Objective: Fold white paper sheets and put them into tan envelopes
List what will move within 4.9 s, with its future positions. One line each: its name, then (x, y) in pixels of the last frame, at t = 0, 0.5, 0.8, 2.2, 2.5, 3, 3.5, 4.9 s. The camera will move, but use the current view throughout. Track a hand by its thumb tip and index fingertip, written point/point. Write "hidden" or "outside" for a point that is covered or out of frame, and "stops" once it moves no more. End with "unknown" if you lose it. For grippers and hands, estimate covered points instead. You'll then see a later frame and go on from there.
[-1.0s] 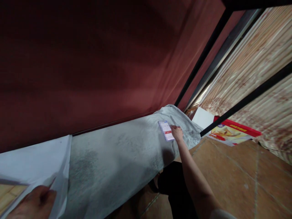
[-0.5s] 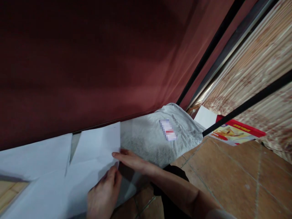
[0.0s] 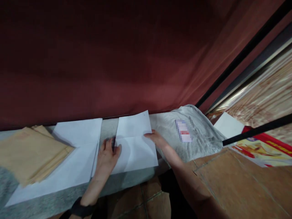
left hand: (118, 146)/(114, 139) (116, 152)/(115, 142) (127, 148)/(127, 138) (137, 157)/(133, 146) (137, 157)/(133, 146) (137, 157)/(133, 146) (137, 158)/(137, 147) (131, 157)/(131, 145)
right hand: (145, 136)/(144, 137) (144, 136)/(143, 131) (132, 142)/(129, 135) (140, 145)/(140, 135) (144, 140)/(146, 131) (148, 135)/(148, 131) (147, 134)/(146, 134) (133, 152)/(135, 140)

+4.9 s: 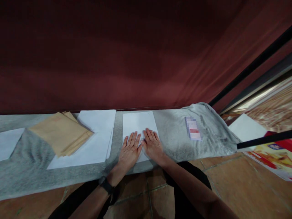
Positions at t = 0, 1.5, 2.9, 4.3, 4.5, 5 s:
white paper sheet: (140, 134) (140, 134) (138, 123) (136, 136) (136, 136) (138, 136)
left hand: (140, 146)/(140, 136) (140, 140)/(137, 131) (121, 126)/(118, 116) (121, 147)/(122, 148) (131, 139)/(131, 133) (143, 147)/(139, 135)
right hand: (142, 142)/(144, 132) (146, 136)/(147, 127) (158, 119)/(158, 115) (153, 136)/(147, 136) (140, 135)/(135, 132) (151, 128)/(153, 122)

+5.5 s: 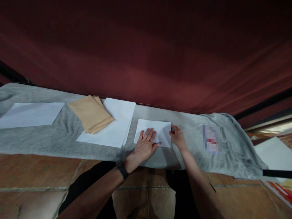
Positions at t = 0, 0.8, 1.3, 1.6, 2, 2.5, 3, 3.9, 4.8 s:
white paper sheet: (154, 133) (153, 132) (153, 133) (152, 133) (152, 133) (153, 133) (152, 133) (160, 125) (153, 136)
left hand: (157, 144)/(156, 133) (157, 140)/(155, 130) (151, 134)/(153, 125) (148, 132)/(144, 123) (152, 138)/(153, 129) (152, 137)/(153, 127) (144, 131)/(140, 122) (147, 132)/(142, 122) (149, 137)/(152, 128)
right hand: (171, 132)/(170, 127) (170, 128)/(170, 122) (153, 130)/(153, 124) (156, 132)/(159, 124) (158, 133)/(160, 125) (155, 134)/(154, 126) (157, 135)/(160, 126) (170, 126)/(167, 124) (159, 133)/(156, 128)

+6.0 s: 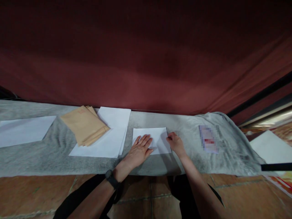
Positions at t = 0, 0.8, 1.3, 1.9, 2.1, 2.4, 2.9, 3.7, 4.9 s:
left hand: (152, 151)/(153, 141) (154, 146)/(154, 136) (148, 141)/(149, 131) (145, 139)/(140, 130) (152, 143)/(151, 134) (151, 144)/(149, 134) (150, 144)/(147, 133) (147, 144)/(146, 134) (149, 145)/(150, 136)
right hand: (168, 139)/(167, 137) (167, 136)/(166, 136) (152, 139)/(152, 131) (156, 139)/(160, 131) (156, 139)/(160, 131) (157, 139)/(161, 131) (157, 139)/(162, 131) (150, 140)/(150, 133) (153, 142)/(153, 134)

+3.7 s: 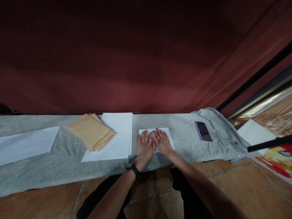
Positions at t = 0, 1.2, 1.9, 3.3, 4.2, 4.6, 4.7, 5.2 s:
left hand: (153, 142)/(150, 134) (154, 143)/(153, 134) (151, 138)/(145, 131) (156, 143)/(155, 134) (161, 146)/(159, 136) (166, 160)/(164, 145) (166, 163)/(165, 147) (169, 169)/(166, 153)
right hand: (155, 138)/(154, 132) (158, 139)/(157, 132) (162, 137)/(166, 129) (158, 140)/(156, 134) (161, 138)/(159, 131) (162, 138)/(159, 130) (162, 137)/(159, 130) (155, 141)/(150, 137)

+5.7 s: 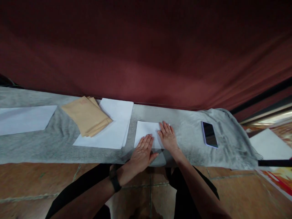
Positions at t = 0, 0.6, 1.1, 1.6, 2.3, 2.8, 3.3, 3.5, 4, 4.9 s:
white paper sheet: (152, 135) (152, 135) (155, 134) (162, 126) (154, 136) (155, 135) (154, 136) (154, 137) (153, 137) (154, 134)
left hand: (157, 154)/(153, 139) (144, 132)/(139, 123) (141, 129)/(135, 121) (147, 127)/(143, 120) (147, 139)/(146, 128) (147, 140)/(146, 134) (145, 139)/(145, 137) (145, 134)/(146, 133) (152, 136)/(154, 127) (140, 139)/(146, 137)
right hand: (159, 132)/(160, 124) (160, 135)/(163, 126) (147, 150)/(151, 134) (171, 126)/(169, 125) (150, 137)/(148, 130) (164, 131)/(159, 125) (163, 150)/(154, 139) (165, 149)/(154, 141) (166, 149)/(155, 142) (164, 143)/(158, 139)

